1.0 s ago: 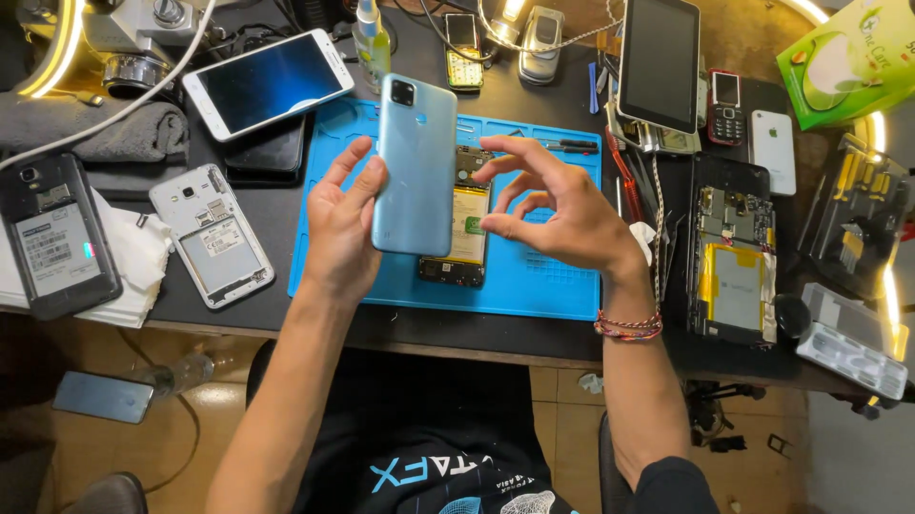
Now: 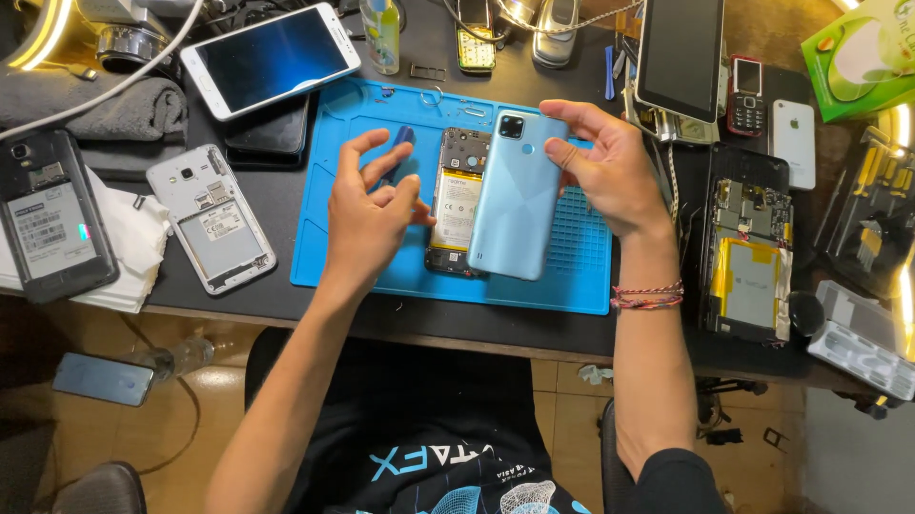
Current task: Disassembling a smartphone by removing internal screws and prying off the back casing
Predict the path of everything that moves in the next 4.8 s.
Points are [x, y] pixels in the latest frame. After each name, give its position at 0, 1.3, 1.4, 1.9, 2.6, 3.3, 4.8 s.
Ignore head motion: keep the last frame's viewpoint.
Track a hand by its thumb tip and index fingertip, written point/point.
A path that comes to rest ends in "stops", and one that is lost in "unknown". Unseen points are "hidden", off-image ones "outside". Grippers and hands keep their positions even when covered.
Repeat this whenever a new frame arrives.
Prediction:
light blue phone back cover: [518, 196] [461, 200] [465, 198] [468, 200] [466, 201] stops
left hand: [411, 182]/[385, 140] [433, 196]/[430, 174] [437, 196]/[434, 176] [440, 200]/[436, 179] [453, 194]/[429, 180] [469, 194]/[431, 186] [441, 168]/[439, 192]
right hand: [543, 142]/[545, 105] [487, 182]/[492, 138] [495, 183]/[498, 138] [489, 191]/[500, 143] [475, 215]/[488, 143] [478, 212]/[485, 158] [501, 145]/[498, 126]

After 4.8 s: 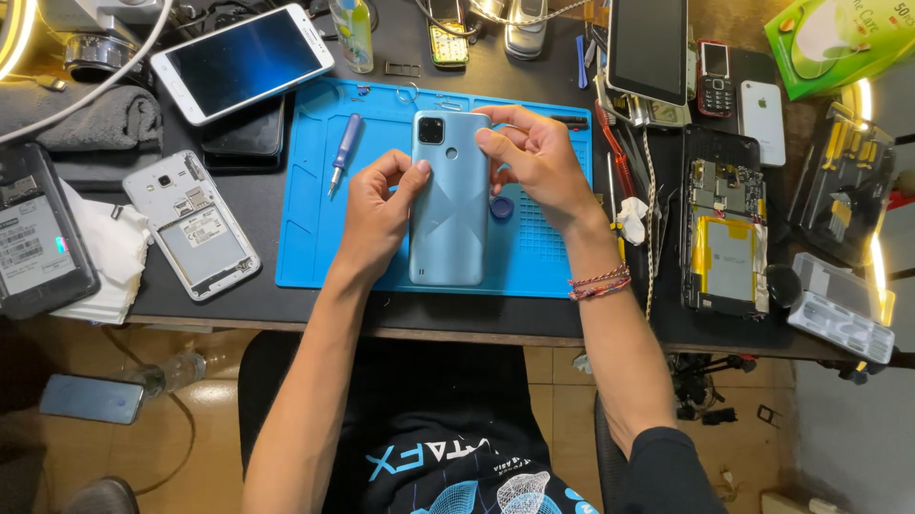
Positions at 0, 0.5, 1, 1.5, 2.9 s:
light blue phone back cover: [449, 198] [452, 207] [448, 224] [445, 254] [430, 142]
smartphone body with yellow-edged battery: [449, 198] [452, 207] [448, 224] [445, 254] [430, 142]
left hand: [420, 162]/[420, 185] [427, 165]/[420, 192] [436, 178]/[422, 200] [455, 204]/[435, 220] [404, 149]/[407, 181]
right hand: [478, 135]/[473, 117] [472, 129]/[472, 152] [461, 135]/[474, 178] [455, 153]/[472, 186] [439, 163]/[450, 200]

